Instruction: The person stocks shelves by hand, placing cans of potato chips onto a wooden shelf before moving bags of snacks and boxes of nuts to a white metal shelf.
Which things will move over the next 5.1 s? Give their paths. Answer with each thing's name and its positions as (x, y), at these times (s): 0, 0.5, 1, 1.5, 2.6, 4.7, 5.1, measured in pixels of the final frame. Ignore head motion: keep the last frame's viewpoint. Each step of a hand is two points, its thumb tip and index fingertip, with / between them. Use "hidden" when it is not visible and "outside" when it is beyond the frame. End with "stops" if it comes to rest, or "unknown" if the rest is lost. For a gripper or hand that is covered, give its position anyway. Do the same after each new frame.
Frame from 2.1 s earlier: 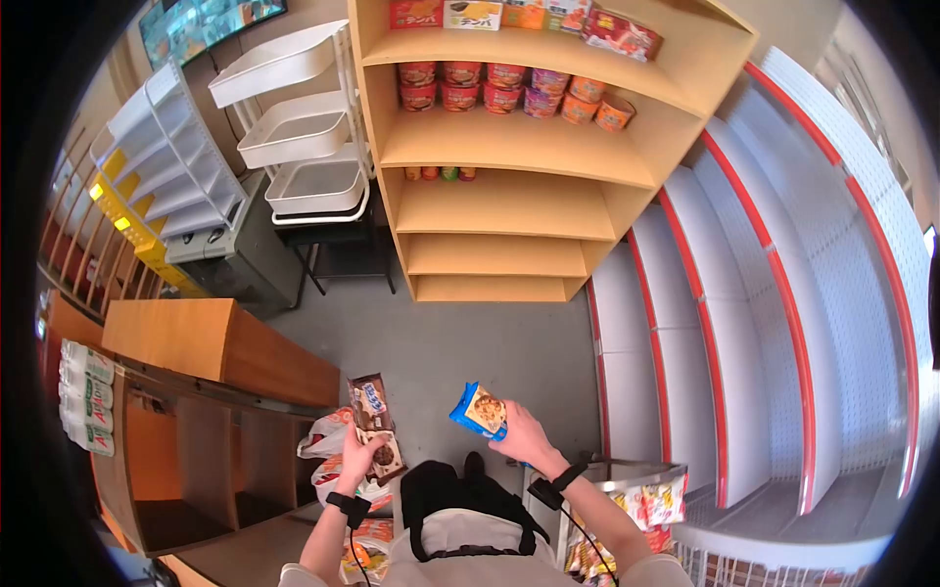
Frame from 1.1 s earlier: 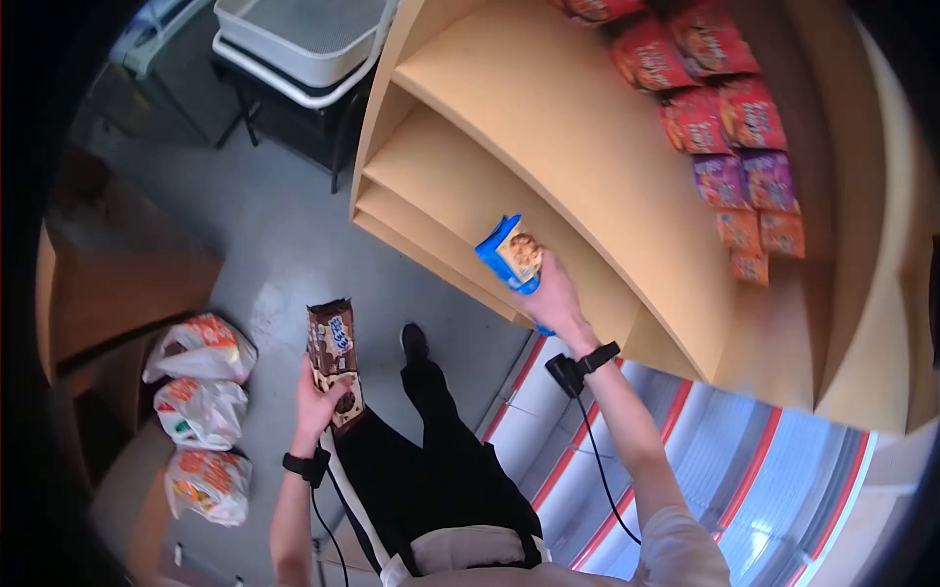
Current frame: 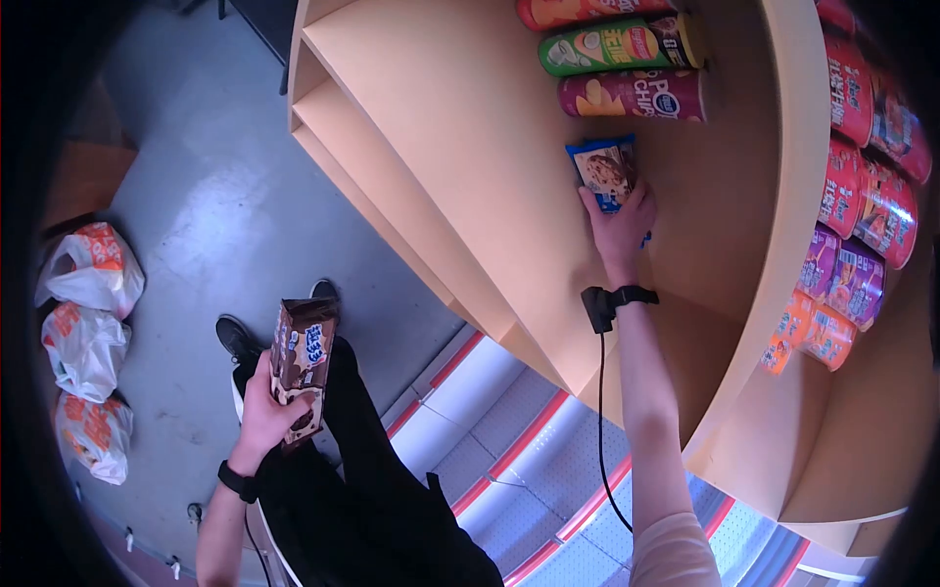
blue cookie pack: (611, 185) (624, 165) (634, 139) (648, 163) stops
brown cookie pack: (303, 371) (311, 370) (308, 367) (399, 376) (655, 272) hidden hidden
left hand: (310, 396)/(295, 356) (315, 396)/(299, 352) (312, 398)/(301, 350) (402, 414)/(382, 351) (382, 459)/(376, 410) (190, 424)/(193, 386) (247, 323)/(247, 326)
right hand: (585, 192)/(642, 177) (609, 183)/(644, 177) (618, 155)/(666, 140) (411, 428)/(428, 336) (649, 274)/(678, 257) (485, 481)/(490, 465) (399, 546)/(398, 536)

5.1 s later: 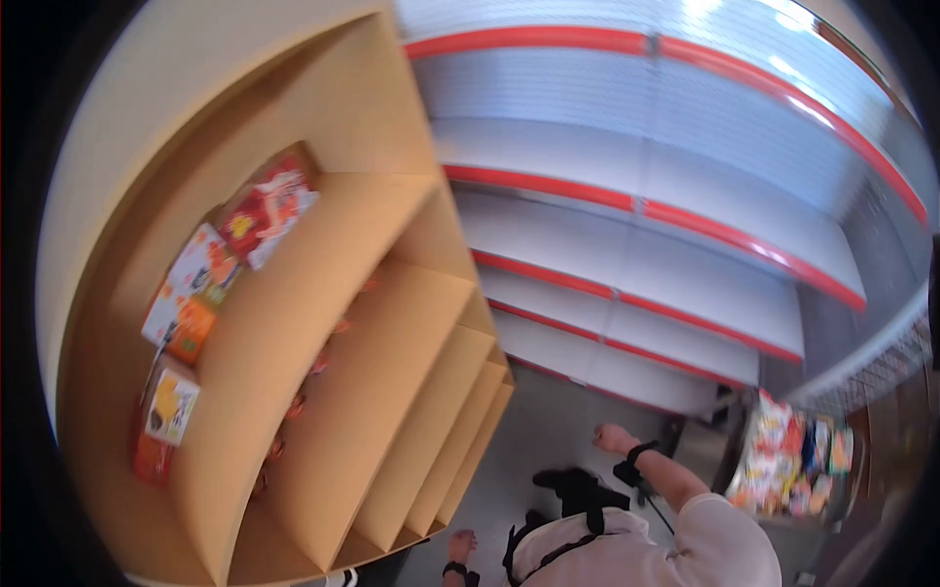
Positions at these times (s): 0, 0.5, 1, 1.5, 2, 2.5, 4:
white snack bag with red edges: (759, 481) (759, 481) (759, 481) (759, 481) (760, 473) (781, 472) (585, 557)
left hand: (470, 534)/(474, 533) (500, 532)/(500, 534) (557, 512)/(556, 512) (613, 535)/(609, 533) (623, 527)/(616, 525) (689, 504)/(679, 496) (590, 567)/(564, 557)
right hand: (592, 443)/(595, 438) (635, 528)/(641, 515) (744, 505)/(756, 492) (755, 473)/(776, 461) (750, 474)/(765, 462) (772, 480)/(785, 465) (763, 425)/(787, 417)

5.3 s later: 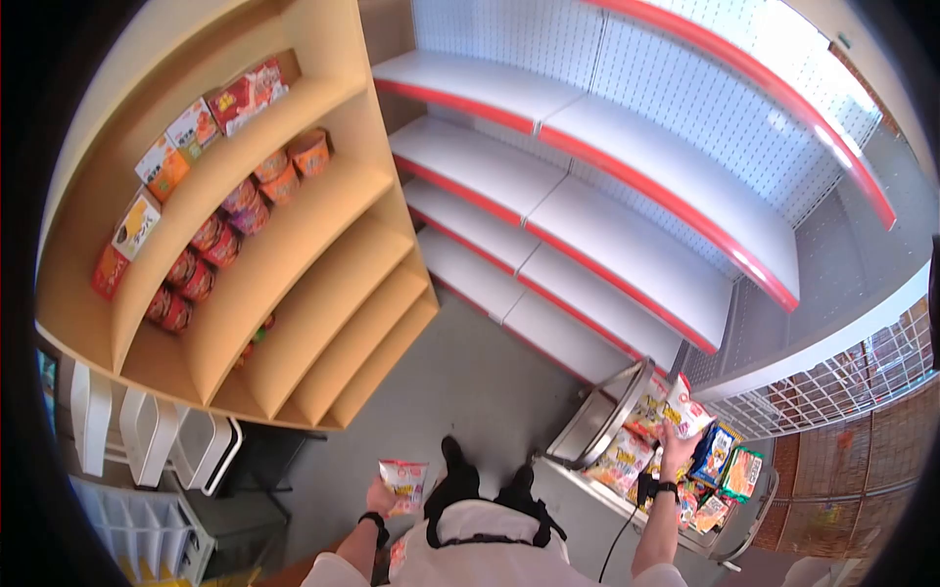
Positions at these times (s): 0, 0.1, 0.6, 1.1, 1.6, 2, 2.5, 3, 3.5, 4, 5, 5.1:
white snack bag with red edges: (402, 486) (402, 480) (386, 437) (367, 393) (397, 257) (390, 202) (374, 170) (391, 155) (411, 137) (454, 99) (493, 52) (493, 52)
white snack bag with red edges: (680, 412) (688, 411) (627, 311) (544, 126) (507, 42) (506, 44) (518, 51) (516, 51) (515, 43) stops
left hand: (408, 498)/(385, 481) (409, 492)/(386, 475) (389, 450)/(371, 432) (374, 405)/(355, 387) (402, 272)/(385, 251) (392, 215)/(381, 198) (372, 180)/(372, 165) (384, 166)/(385, 151) (403, 148)/(403, 131) (441, 113)/(440, 96) (412, 140)/(412, 132) (411, 140)/(411, 133)
right hand: (668, 422)/(698, 418) (672, 419)/(703, 415) (614, 330)/(652, 312) (531, 127)/(559, 115) (505, 32)/(513, 34) (498, 43)/(512, 38) (509, 50)/(522, 44) (503, 50)/(513, 45) (530, 58)/(534, 52) (453, 114)/(460, 98) (488, 60)/(498, 54) (489, 59)/(503, 54)

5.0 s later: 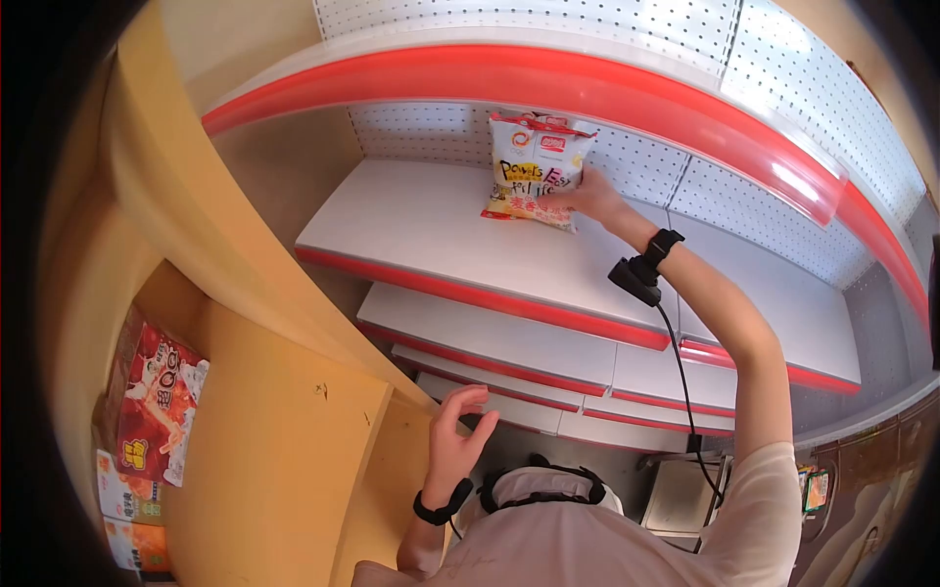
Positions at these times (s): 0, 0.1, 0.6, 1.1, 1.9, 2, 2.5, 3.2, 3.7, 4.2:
white snack bag with red edges: (734, 529) (734, 529) (734, 529) (734, 529) (734, 529) (734, 529) (732, 522) (748, 536) (752, 502) (713, 515)
left hand: (494, 414)/(484, 395) (493, 416)/(484, 399) (496, 435)/(491, 420) (525, 466)/(525, 455) (688, 530)/(687, 521) (699, 534)/(699, 524) (713, 537)/(711, 529) (717, 532)/(716, 521) (753, 535)/(745, 485) (717, 527)/(707, 499)
right hand: (542, 199)/(545, 177) (545, 199)/(551, 174) (605, 219)/(613, 200) (636, 445)/(644, 430) (745, 523)/(758, 515) (740, 529)/(757, 521) (717, 533)/(744, 522) (741, 544)/(766, 524) (753, 512)/(769, 482) (754, 509)/(758, 488)

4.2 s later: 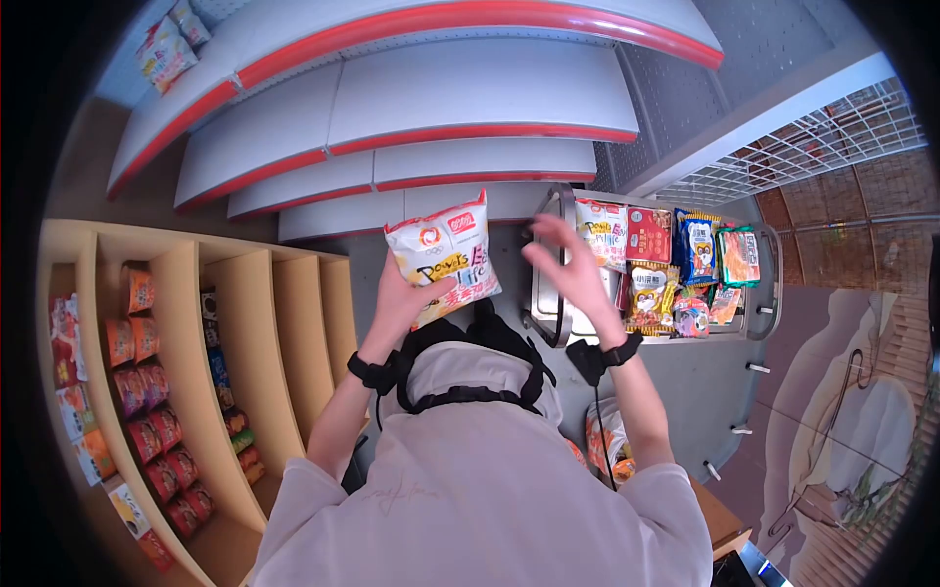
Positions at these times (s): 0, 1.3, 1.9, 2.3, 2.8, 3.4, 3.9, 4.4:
white snack bag with red edges: (442, 261) (370, 276) (382, 255) (405, 246) (411, 248) (470, 264) (429, 281) (321, 251)
white snack bag with red edges: (601, 232) (601, 223) (613, 229) (612, 237) (635, 226) (481, 184) (461, 205) (381, 160)
left hand: (452, 281)/(418, 236) (379, 297)/(346, 273) (390, 279)/(358, 245) (408, 272)/(382, 234) (412, 275)/(389, 232) (453, 303)/(457, 247) (413, 328)/(422, 270) (307, 306)/(314, 238)
right hand: (533, 251)/(544, 217) (579, 245)/(622, 224) (594, 252)/(639, 231) (598, 263)/(640, 240) (615, 248)/(666, 219) (476, 229)/(508, 160) (470, 247)/(470, 167) (396, 204)/(392, 139)

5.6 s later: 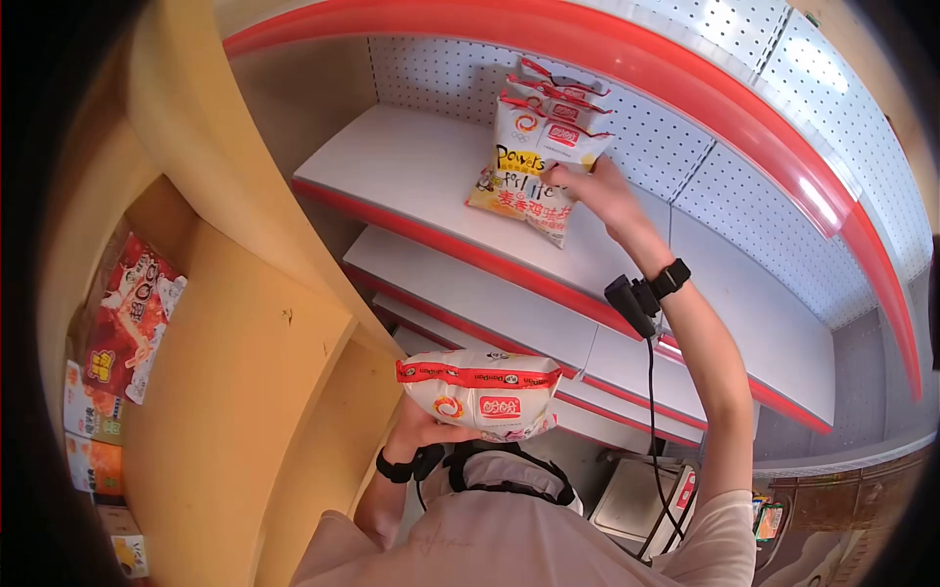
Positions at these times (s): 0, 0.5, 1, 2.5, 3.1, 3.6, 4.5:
white snack bag with red edges: (480, 395) (487, 372) (485, 353) (520, 171) (511, 193) stops
white snack bag with red edges: (538, 169) (534, 162) (537, 140) stops
left hand: (476, 437)/(463, 361) (482, 414)/(470, 339) (481, 390)/(464, 329) (458, 370)/(459, 361) (453, 377)/(454, 369) (448, 386)/(451, 377) (557, 465)/(557, 462)
right hand: (545, 180)/(552, 156) (540, 171)/(554, 148) (580, 191)/(596, 171) (521, 191)/(557, 153) (510, 218)/(551, 179) (577, 246)/(610, 211) (645, 523)/(653, 510)

